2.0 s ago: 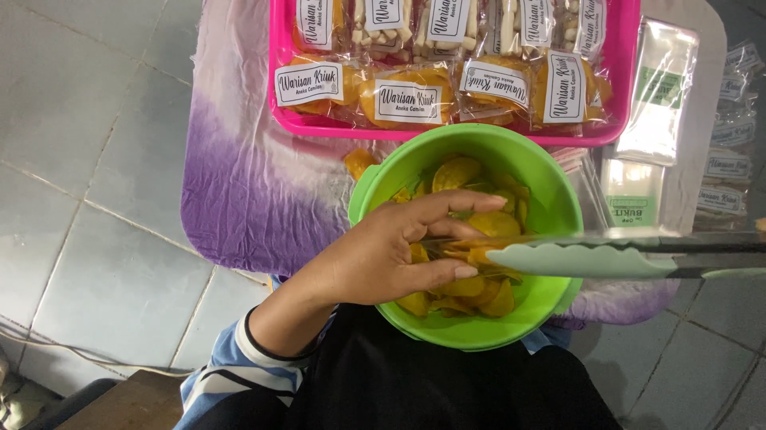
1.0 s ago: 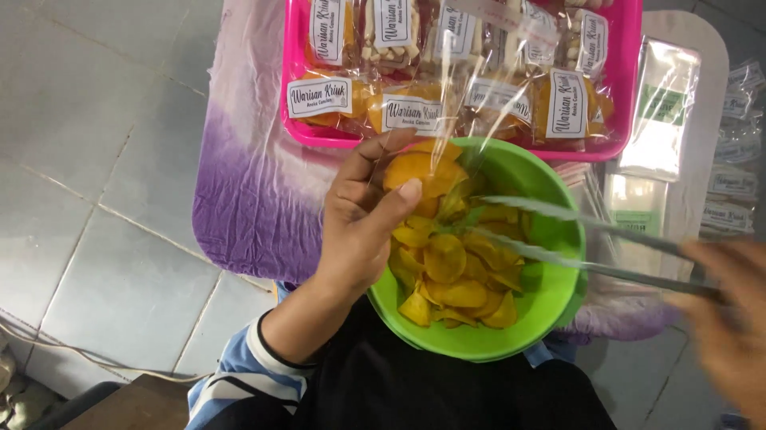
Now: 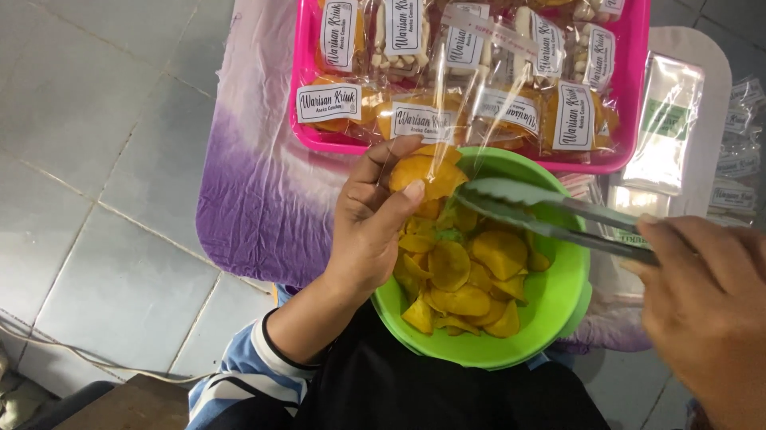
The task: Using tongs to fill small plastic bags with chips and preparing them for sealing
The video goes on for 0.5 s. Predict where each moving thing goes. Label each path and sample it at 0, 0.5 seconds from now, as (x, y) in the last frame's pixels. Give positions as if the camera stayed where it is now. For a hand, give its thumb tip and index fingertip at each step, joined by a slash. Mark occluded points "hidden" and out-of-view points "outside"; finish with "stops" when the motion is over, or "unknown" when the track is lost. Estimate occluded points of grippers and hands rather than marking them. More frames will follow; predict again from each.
metal tongs with mint-green tips: (592, 225) (583, 245)
right hand: (638, 259)/(646, 222) (607, 287)/(621, 228)

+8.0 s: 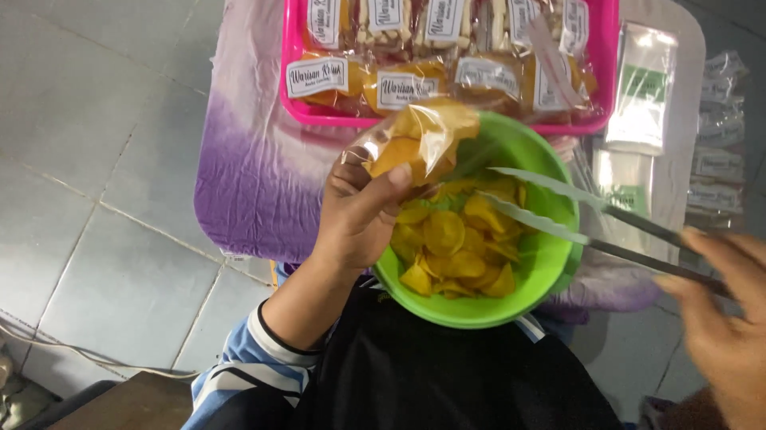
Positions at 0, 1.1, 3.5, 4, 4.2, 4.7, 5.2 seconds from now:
metal tongs with mint-green tips: (628, 236) (545, 251) (636, 290) (614, 286) (641, 268) (711, 233) (588, 81)
small clear plastic bag of chips: (431, 131) (393, 168) (470, 273) (476, 269) (470, 254) (411, 158) (379, 107)
left hand: (405, 172)/(401, 128) (372, 206)/(364, 167) (442, 275)/(448, 202) (453, 282)/(461, 222) (442, 258)/(445, 213) (375, 200)/(381, 163) (376, 188)/(363, 132)
right hand: (666, 270)/(686, 232) (586, 267)/(591, 252) (698, 325)/(701, 287) (678, 327)/(688, 282) (720, 305)/(721, 266) (709, 281)/outside (566, 141)/(629, 67)

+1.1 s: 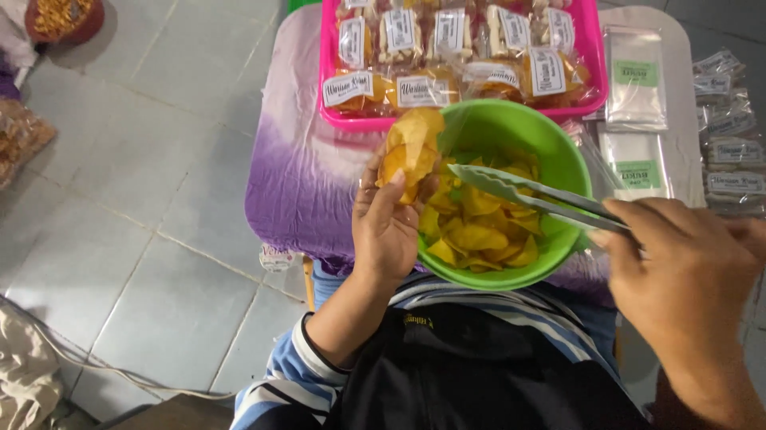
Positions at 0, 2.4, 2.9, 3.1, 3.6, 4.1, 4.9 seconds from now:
metal tongs with mint-green tips: (563, 205) (674, 273) (649, 266) (678, 256) (727, 184) (572, 57) (613, 162)
small clear plastic bag of chips: (415, 143) (493, 221) (497, 217) (491, 208) (431, 132) (401, 83) (434, 119)
left hand: (399, 177)/(390, 146) (466, 222)/(466, 162) (477, 230)/(480, 177) (465, 213)/(464, 175) (401, 169)/(404, 143) (402, 148)/(389, 109) (425, 173)/(418, 132)
right hand: (607, 222)/(609, 205) (752, 305)/(746, 265) (728, 304)/(728, 257) outside/(765, 247) (744, 239)/outside (567, 109)/(611, 39) (609, 188)/(701, 146)

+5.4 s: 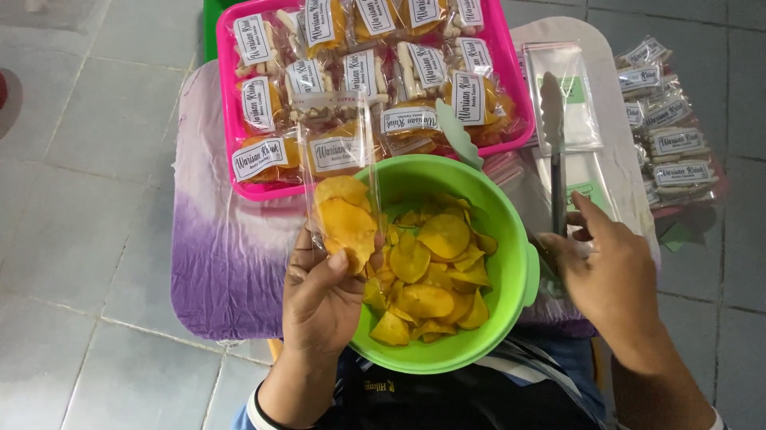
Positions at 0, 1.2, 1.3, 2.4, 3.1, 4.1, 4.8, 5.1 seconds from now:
small clear plastic bag of chips: (343, 201) (344, 213) (347, 214) (363, 203) (391, 202) (405, 220) (387, 222) (391, 223)
white Warisan Kriuk paper label: hidden hidden hidden outside (580, 147) (479, 197) (465, 204) (460, 206)
left hand: (344, 257)/(333, 209) (333, 255)/(332, 222) (336, 255)/(335, 220) (348, 249)/(341, 210) (376, 254)/(351, 216) (375, 254)/(360, 198) (363, 248)/(353, 194) (366, 252)/(354, 199)
right hand: (542, 244)/(577, 191) (521, 45)/(512, 46) (523, 33)/(505, 34) outside (596, 105)/(581, 55) (479, 163)/(472, 150) unknown

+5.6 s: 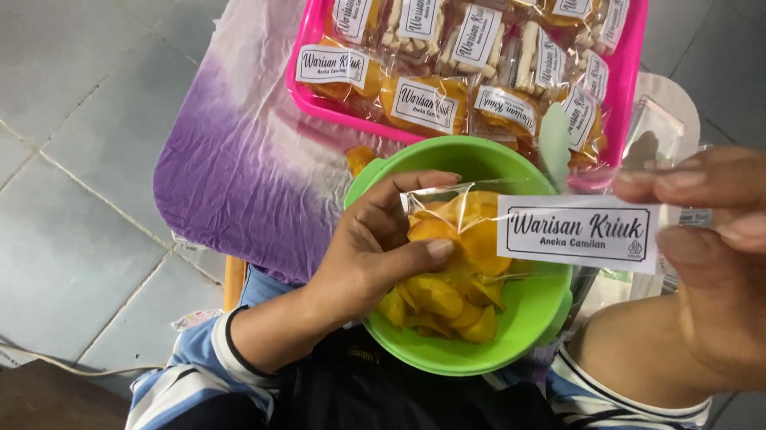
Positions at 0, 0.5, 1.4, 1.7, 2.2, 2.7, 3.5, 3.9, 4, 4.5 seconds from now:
small clear plastic bag of chips: (491, 229) (501, 222) (514, 227) (504, 220) (499, 217) (499, 209) (498, 216) (491, 213) stops
white Warisan Kriuk paper label: (577, 233) (579, 217) (563, 244) (565, 212) (532, 225) (522, 218) (493, 227) (480, 226) (476, 229) (480, 223)
left hand: (449, 246)/(453, 183) (448, 247)/(444, 185) (466, 260)/(460, 182) (465, 260)/(459, 176) (463, 247)/(450, 167) (459, 244)/(443, 168) (461, 243)/(443, 164) (457, 238)/(432, 156) (457, 238)/(429, 153) (452, 230)/(401, 125)
right hand: (654, 225)/(696, 228) outside/(740, 209) (627, 226)/(605, 211) (614, 206)/(619, 191) (648, 214)/(598, 201) (740, 225)/(698, 201) (633, 258)/(558, 214) (621, 264)/(545, 217) (609, 267)/(538, 219) (618, 258)/(541, 219)

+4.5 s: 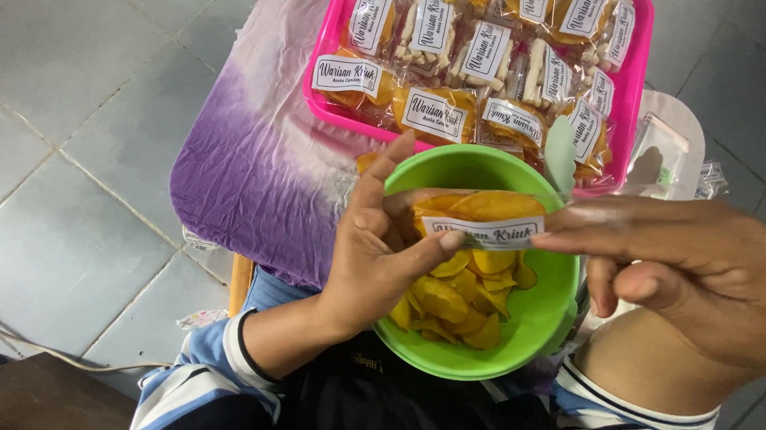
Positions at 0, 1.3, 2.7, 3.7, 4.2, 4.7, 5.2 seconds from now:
small clear plastic bag of chips: (493, 220) (494, 212) (501, 218) (517, 238) (522, 268) (505, 268) (486, 277)
white Warisan Kriuk paper label: (483, 233) (483, 218) (485, 229) (503, 247) (516, 275) (493, 274) (471, 279)
left hand: (457, 239)/(411, 139) (457, 237)/(430, 144) (460, 236)/(450, 186) (480, 263)/(503, 223) (483, 293)/(521, 241) (485, 279)/(519, 238) (485, 273)/(517, 237)
right hand: (615, 269)/(542, 231) (618, 243)/(544, 213) (634, 275)/(561, 230) (615, 275)/(551, 233) (604, 287)/(547, 255) (597, 281)/(532, 236) (572, 288)/(515, 250)

